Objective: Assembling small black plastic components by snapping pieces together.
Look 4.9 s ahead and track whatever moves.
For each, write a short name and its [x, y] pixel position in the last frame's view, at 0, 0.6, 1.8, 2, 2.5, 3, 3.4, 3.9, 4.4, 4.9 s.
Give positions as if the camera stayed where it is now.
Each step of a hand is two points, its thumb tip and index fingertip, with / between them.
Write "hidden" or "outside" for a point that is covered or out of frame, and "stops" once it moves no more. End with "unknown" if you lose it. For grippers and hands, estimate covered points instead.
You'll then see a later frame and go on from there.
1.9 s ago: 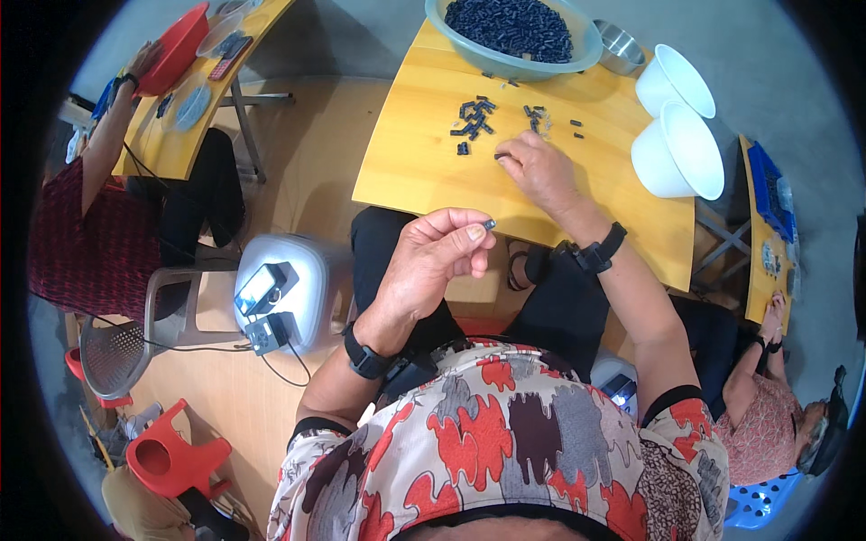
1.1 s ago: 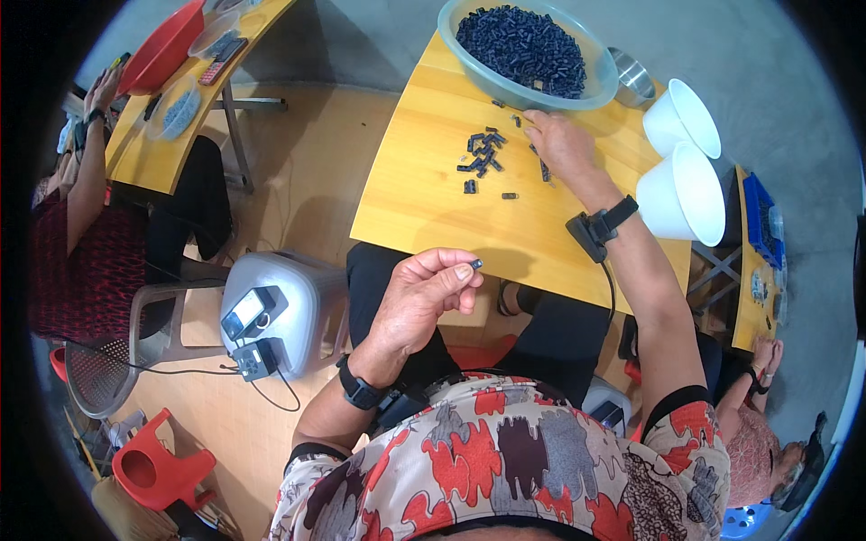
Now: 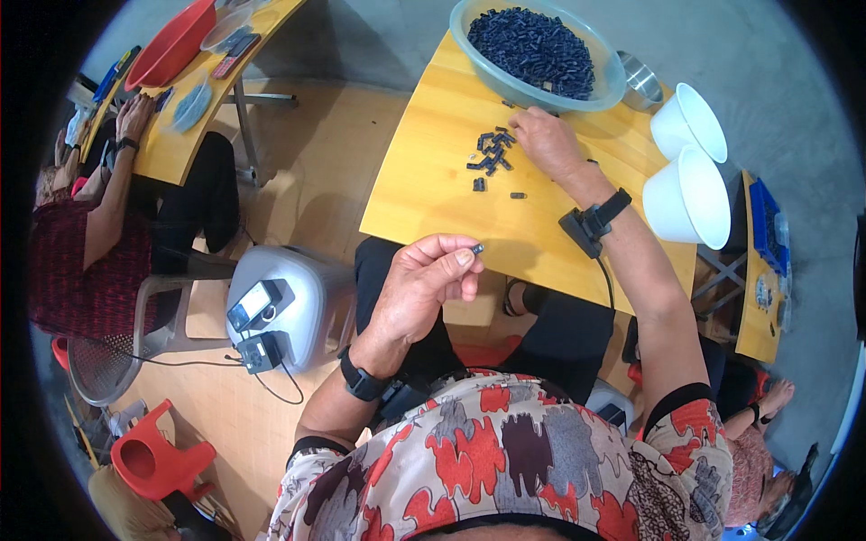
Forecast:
black plastic housing: [478, 249] [512, 271] [549, 317] [550, 322] [549, 324] [550, 326] [548, 326] [539, 329] [534, 318] [544, 310]
black plastic insert: [522, 162] [539, 264] [565, 308] [565, 312] [564, 317] [566, 318] [564, 318] [560, 319] [550, 313] [559, 302]
left hand: [462, 253]/[474, 249] [493, 276]/[507, 269] [536, 326]/[546, 320] [537, 331]/[550, 321] [534, 334]/[547, 324] [534, 334]/[549, 330] [530, 334]/[545, 325] [532, 344]/[545, 326] [528, 333]/[536, 313] [534, 324]/[542, 309]
right hand: [516, 133]/[512, 124] [548, 271]/[537, 248] [569, 314]/[563, 298] [570, 317]/[564, 302] [565, 322]/[564, 308] [569, 325]/[564, 311] [568, 326]/[565, 312] [561, 327]/[563, 310] [551, 320]/[551, 309] [558, 311]/[554, 299]

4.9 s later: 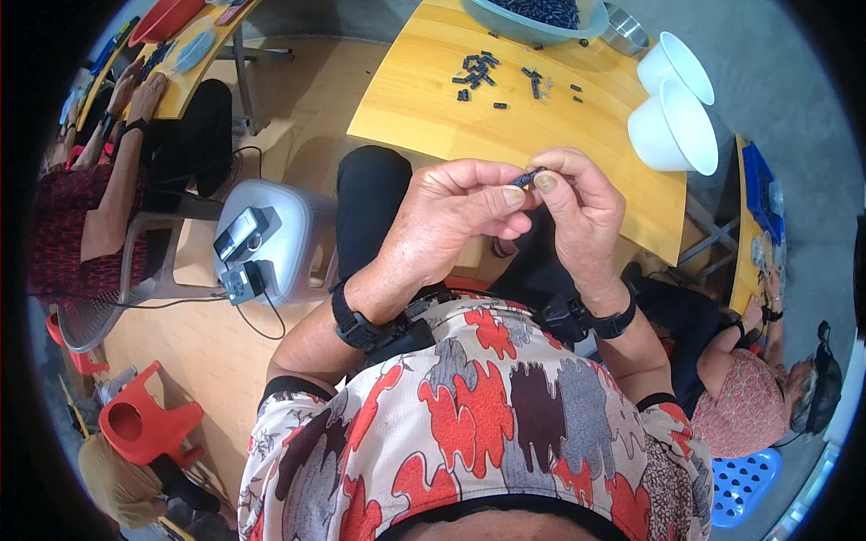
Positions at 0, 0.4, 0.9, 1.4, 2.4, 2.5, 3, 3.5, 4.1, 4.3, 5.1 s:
black plastic housing: [522, 180] [522, 184] [536, 185] [542, 188] [526, 178] [530, 173] [655, 123] hidden hidden hidden hidden
black plastic housing: [501, 105] [501, 105] [501, 105] [501, 105] [501, 105] [501, 105] [501, 105] [501, 105] [501, 105] [501, 104] [507, 155]
left hand: [513, 190]/[521, 183] [506, 194]/[517, 189] [519, 189]/[536, 185] [521, 188]/[543, 198] [521, 185]/[536, 197] [521, 177]/[537, 194] [498, 173]/[514, 180] [487, 160]/[502, 167] [478, 157]/[493, 166] [480, 157]/[494, 165] [492, 163]/[499, 160]
right hand: [537, 181]/[532, 169] [520, 203]/[535, 172] [521, 202]/[544, 168] [527, 197]/[553, 169] [509, 188]/[526, 169] [514, 185]/[530, 163] [644, 133]/[653, 114] [629, 110]/[631, 95] [530, 110]/[532, 100] [510, 116]/[509, 109] [513, 166]/[511, 157]

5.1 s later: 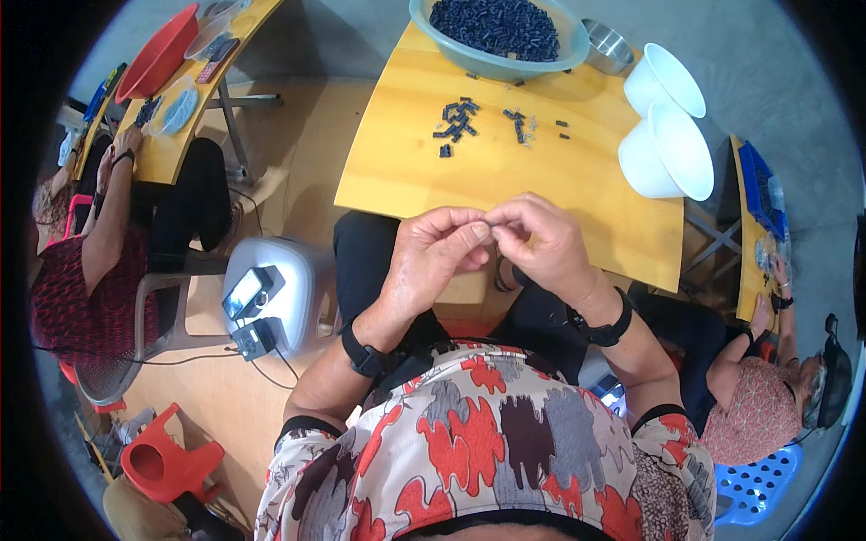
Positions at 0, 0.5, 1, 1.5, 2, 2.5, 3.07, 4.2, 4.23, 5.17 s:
black plastic housing: [490, 225] [487, 220] [472, 220] [472, 224] [465, 227] [480, 247] [489, 270] [498, 272] [497, 271] [499, 281]
small metal spring: hidden hidden hidden hidden hidden [537, 241] [515, 267] stops
left hand: [478, 228]/[485, 221] [471, 229]/[483, 216] [460, 222]/[471, 218] [466, 230]/[475, 223] [454, 230]/[472, 219] [455, 241]/[478, 229] [459, 262]/[483, 241] [482, 272]/[495, 259] [480, 270]/[493, 258] [487, 275]/[499, 267]
right hand: [499, 228]/[497, 221] [498, 228]/[504, 219] [509, 206]/[513, 199] [529, 146]/[533, 145] [529, 179]/[529, 176] [539, 250]/[536, 235] [516, 282]/[518, 262] [533, 267]/[529, 249] [535, 264]/[532, 247] [522, 272]/[520, 260]

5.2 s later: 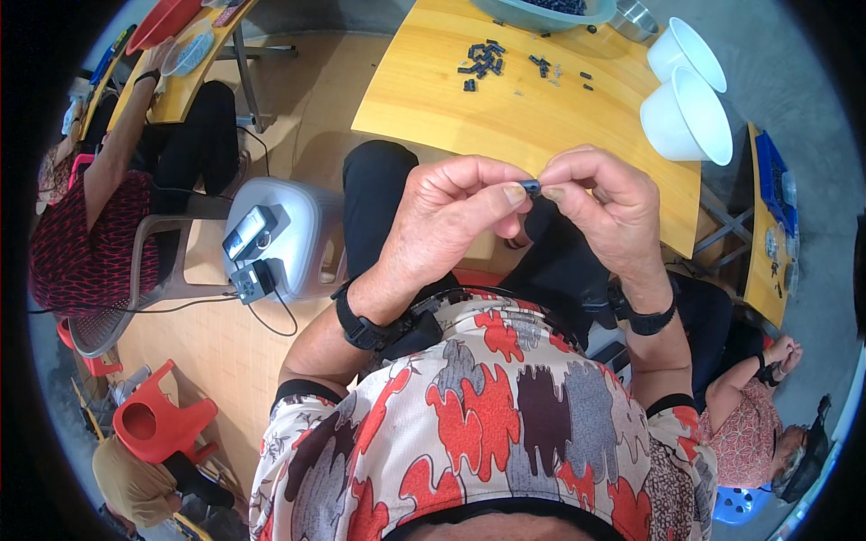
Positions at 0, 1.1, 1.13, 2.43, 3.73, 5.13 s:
black plastic housing: [530, 187] [522, 174] [521, 173] [495, 158] [497, 150] [547, 189]
black plastic insert: hidden hidden hidden hidden [550, 68] [560, 176]
left hand: [513, 191]/[526, 185] [505, 174]/[520, 176] [505, 173]/[520, 175] [484, 170]/[495, 164] [485, 159]/[496, 159] [528, 200]/[542, 200]
right hand: [550, 192]/[548, 178] [536, 178]/[536, 164] [535, 178]/[535, 165] [513, 142]/[510, 137] [555, 76]/[557, 75] [569, 187]/[565, 165]

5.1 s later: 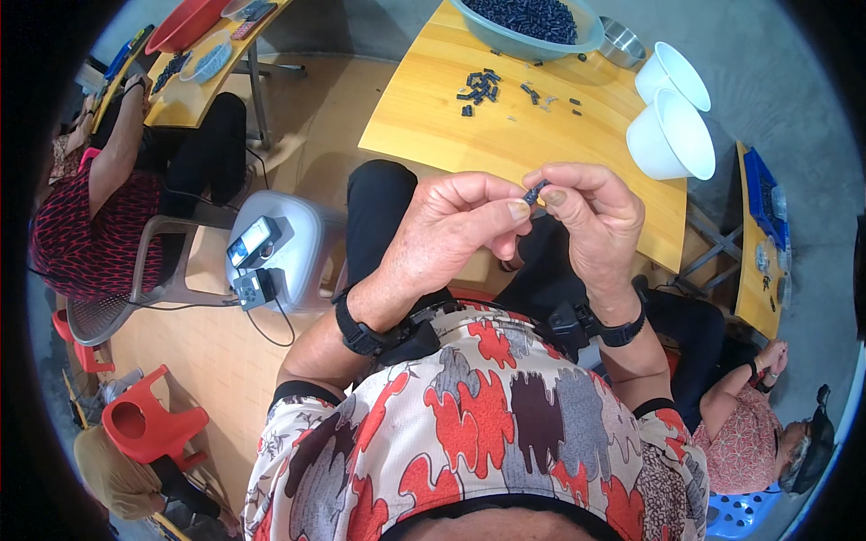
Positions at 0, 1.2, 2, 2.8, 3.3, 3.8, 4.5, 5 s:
black plastic housing: [530, 197] [512, 183] [516, 190] [527, 179] [683, 121] hidden hidden hidden
black plastic insert: [541, 185] [520, 171] [517, 184] hidden hidden hidden hidden hidden
left hand: [514, 206]/[526, 207] [496, 190]/[513, 198] [507, 198]/[524, 206] [512, 179]/[529, 190] [498, 180]/[512, 185] [485, 172]/[499, 179] [480, 173]/[494, 181] [475, 173]/[490, 181]
right hand: [549, 194]/[546, 175] [518, 202]/[519, 160] [508, 209]/[521, 179] [530, 190]/[539, 163] [682, 131]/[690, 113] [555, 121]/[556, 115] [520, 116]/[521, 108] [491, 112]/[494, 108]

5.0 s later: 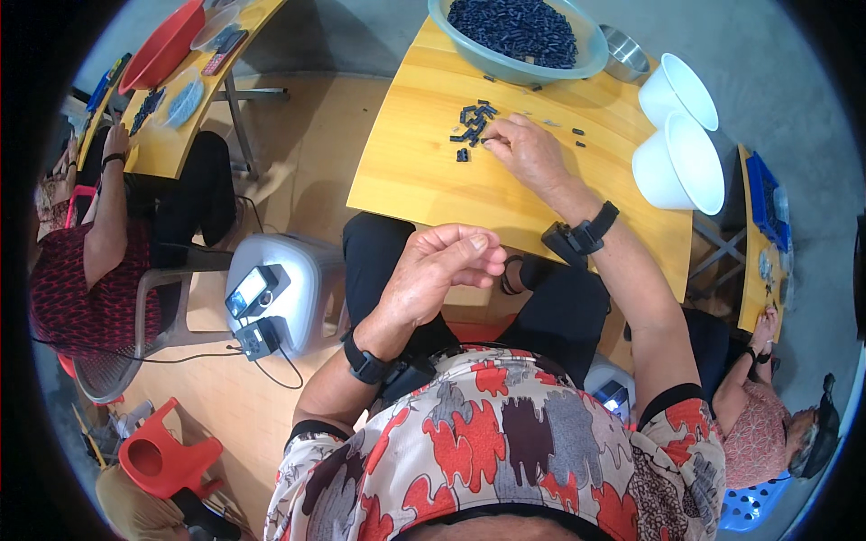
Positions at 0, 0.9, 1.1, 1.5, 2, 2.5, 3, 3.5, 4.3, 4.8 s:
black plastic housing: [484, 139] [494, 230] [496, 223] [494, 226] [487, 228] [480, 228] [478, 229] [480, 229] [506, 255] [508, 266]
small metal spring: [512, 159] [512, 159] [512, 159] [512, 159] [512, 159] [512, 159] hidden hidden [540, 251] [554, 274]
left hand: [477, 239]/[494, 243] [481, 234]/[488, 223] [484, 234]/[492, 218] [479, 236]/[492, 225] [479, 234]/[488, 223] [478, 243]/[480, 225] [476, 245]/[475, 227] [475, 244]/[480, 228] [500, 272]/[509, 245] [494, 274]/[508, 255]
right hand: [489, 148]/[492, 143] [499, 234]/[496, 224] [504, 229]/[501, 218] [501, 236]/[498, 221] [496, 241]/[501, 232] [509, 191]/[511, 176] [508, 160]/[508, 154] [516, 163]/[518, 161] [541, 254]/[536, 240] [557, 273]/[554, 260]

